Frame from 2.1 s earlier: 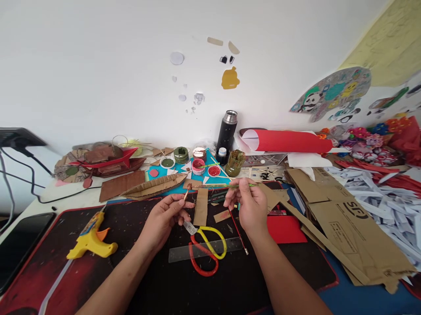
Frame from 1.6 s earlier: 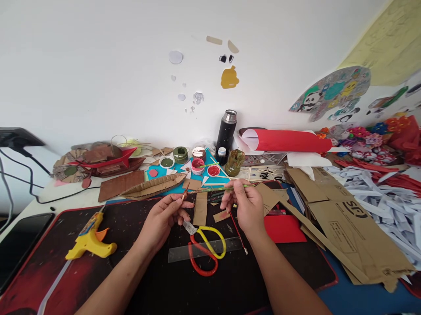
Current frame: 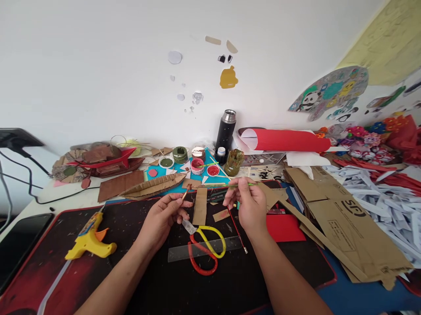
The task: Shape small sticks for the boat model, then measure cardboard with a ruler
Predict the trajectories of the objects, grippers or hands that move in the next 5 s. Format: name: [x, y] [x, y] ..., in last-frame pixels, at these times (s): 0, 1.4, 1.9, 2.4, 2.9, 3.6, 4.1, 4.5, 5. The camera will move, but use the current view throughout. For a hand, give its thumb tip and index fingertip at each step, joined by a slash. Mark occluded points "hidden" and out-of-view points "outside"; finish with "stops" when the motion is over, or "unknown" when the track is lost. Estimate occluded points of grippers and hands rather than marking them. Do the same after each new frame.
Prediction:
small wooden stick with red paint: [185, 192] [184, 190] [178, 190] [177, 201] [183, 208] [184, 210] [184, 207] [185, 209] [186, 211]
thin green paintbrush: [222, 186] [224, 184] [219, 186] [210, 197] [205, 203] [204, 207] [206, 202] [205, 203] [205, 205]
left hand: [186, 198]/[183, 198] [185, 198]/[186, 195] [184, 199]/[179, 198] [186, 206]/[180, 205] [191, 213]/[186, 210] [193, 214]/[189, 211] [173, 205]/[169, 195] [187, 212]/[188, 206] [187, 212]/[189, 211]
right hand: [241, 176]/[230, 185] [245, 175]/[233, 183] [235, 179]/[224, 183] [205, 201]/[201, 200] [194, 212]/[191, 208] [194, 211]/[191, 214] [201, 207]/[196, 210] [198, 209]/[194, 212] [198, 210]/[193, 213]

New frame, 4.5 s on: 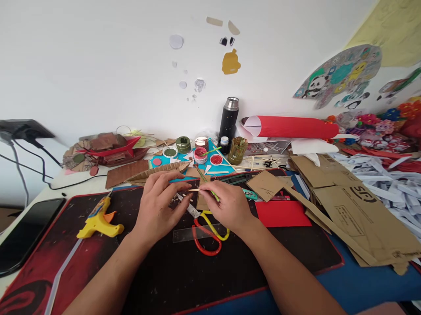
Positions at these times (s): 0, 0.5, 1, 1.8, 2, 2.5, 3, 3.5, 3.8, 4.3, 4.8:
small wooden stick with red paint: [188, 191] [189, 193] [176, 178] [189, 195] [189, 195] [193, 191] [196, 186] [197, 187] [197, 187] [197, 190] [176, 174]
thin green paintbrush: [208, 186] [208, 187] [220, 179] [211, 184] [210, 185] [213, 183] [215, 178] [215, 178] [215, 179] [215, 179] [229, 175]
left hand: [190, 194]/[191, 188] [191, 193]/[192, 192] [176, 179]/[174, 181] [192, 193]/[193, 195] [191, 194]/[192, 195] [186, 193]/[186, 184] [183, 192]/[183, 189] [183, 192]/[183, 189] [184, 192]/[184, 191] [184, 192]/[184, 192] [170, 180]/[168, 181]
right hand: [202, 190]/[197, 194] [202, 191]/[196, 194] [227, 179]/[215, 182] [202, 191]/[198, 188] [201, 191]/[197, 190] [206, 186]/[203, 189] [211, 180]/[210, 185] [210, 181]/[208, 185] [210, 181]/[208, 185] [211, 181]/[207, 184] [235, 173]/[222, 179]

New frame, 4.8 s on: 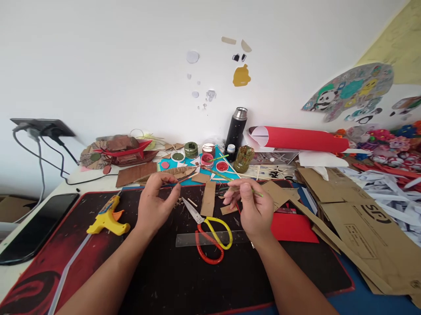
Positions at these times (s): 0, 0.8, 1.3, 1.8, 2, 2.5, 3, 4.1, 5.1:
thin green paintbrush: [236, 183] [228, 186] [227, 187] [226, 187] [220, 189] [221, 190] [222, 187] [218, 191] [211, 196]
left hand: [177, 184]/[176, 185] [175, 179]/[171, 181] [176, 179]/[172, 181] [177, 182]/[174, 184] [178, 182]/[175, 184] [176, 182]/[174, 184] [175, 181]/[172, 183] [172, 178]/[169, 181] [170, 177]/[168, 180]
right hand: [242, 182]/[228, 187] [235, 185]/[221, 190] [231, 186]/[218, 191] [231, 185]/[217, 191] [227, 187]/[213, 194] [228, 188]/[214, 195] [229, 185]/[216, 193] [226, 191]/[212, 197] [217, 197]/[205, 204]

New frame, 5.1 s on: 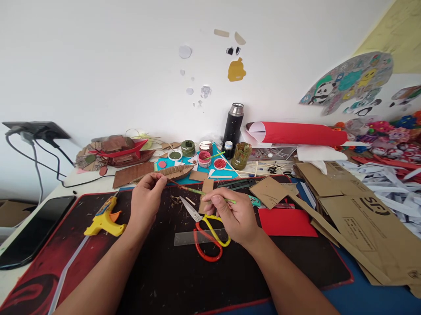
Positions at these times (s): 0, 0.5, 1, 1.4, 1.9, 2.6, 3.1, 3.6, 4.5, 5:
small wooden stick with red paint: [174, 182] [174, 182] [174, 181] [169, 177] [165, 178] [171, 178] [169, 178] [169, 178] [162, 177] [165, 181]
thin green paintbrush: [207, 194] [202, 196] [205, 194] [215, 187] [212, 184] [220, 182] [219, 181] [220, 181] [220, 179] [220, 182]
left hand: [166, 176]/[165, 180] [167, 177]/[166, 180] [167, 177]/[166, 181] [165, 175]/[160, 179] [163, 176]/[159, 178] [169, 178]/[162, 183] [169, 178]/[163, 182] [169, 178]/[163, 182] [160, 178]/[155, 179] [164, 177]/[158, 182]
right hand: [213, 195]/[201, 202] [209, 198]/[197, 205] [211, 196]/[199, 202] [227, 181]/[212, 190] [232, 178]/[216, 189] [242, 174]/[224, 184] [241, 174]/[224, 184] [242, 173]/[225, 183] [243, 171]/[227, 182] [239, 172]/[222, 186]

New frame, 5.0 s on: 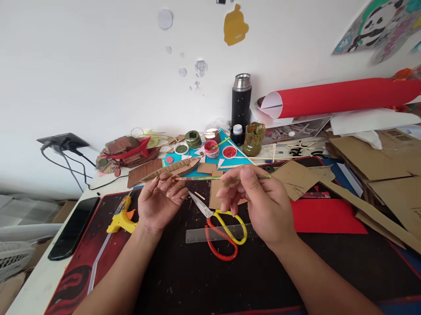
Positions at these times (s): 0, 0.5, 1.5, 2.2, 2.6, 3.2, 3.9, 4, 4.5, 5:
small wooden stick with red paint: [165, 179] [170, 181] [171, 180] [167, 172] [175, 177] [178, 182] [179, 183] [179, 183] [179, 185] [172, 182]
thin green paintbrush: [218, 179] [216, 181] [220, 179] [214, 185] [213, 185] [219, 180] [222, 176] [221, 177] [215, 185] [210, 186]
left hand: [163, 175]/[159, 180] [170, 179]/[166, 181] [170, 177]/[164, 180] [160, 169]/[159, 171] [166, 176]/[167, 177] [169, 179]/[171, 178] [171, 178]/[171, 178] [171, 178]/[171, 178] [170, 178]/[170, 178] [163, 174]/[164, 175]
right hand: [242, 163]/[223, 182] [241, 168]/[220, 186] [245, 163]/[221, 182] [245, 165]/[229, 183] [243, 166]/[228, 182] [242, 163]/[230, 179] [243, 162]/[231, 175] [243, 163]/[231, 176] [222, 174]/[219, 187] [220, 177]/[215, 189]

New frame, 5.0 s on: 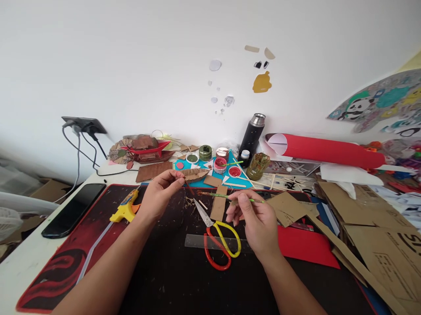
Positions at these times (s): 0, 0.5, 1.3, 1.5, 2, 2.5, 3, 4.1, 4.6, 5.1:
small wooden stick with red paint: [188, 186] [174, 150] [174, 157] [177, 157] [183, 159] [185, 158] [187, 144] [192, 146] [191, 145] [187, 141]
left hand: [184, 178]/[182, 179] [172, 151]/[168, 153] [175, 152]/[171, 153] [177, 151]/[174, 153] [184, 155]/[182, 156] [185, 154]/[184, 157] [186, 140]/[185, 141] [191, 141]/[189, 141] [189, 140]/[188, 141] [185, 136]/[184, 135]
right hand: [239, 192]/[228, 200] [243, 194]/[231, 202] [242, 194]/[229, 201] [243, 194]/[230, 202] [241, 193]/[229, 201] [237, 195]/[226, 203] [235, 196]/[224, 203] [221, 206]/[215, 214] [225, 204]/[217, 212] [225, 204]/[216, 211]

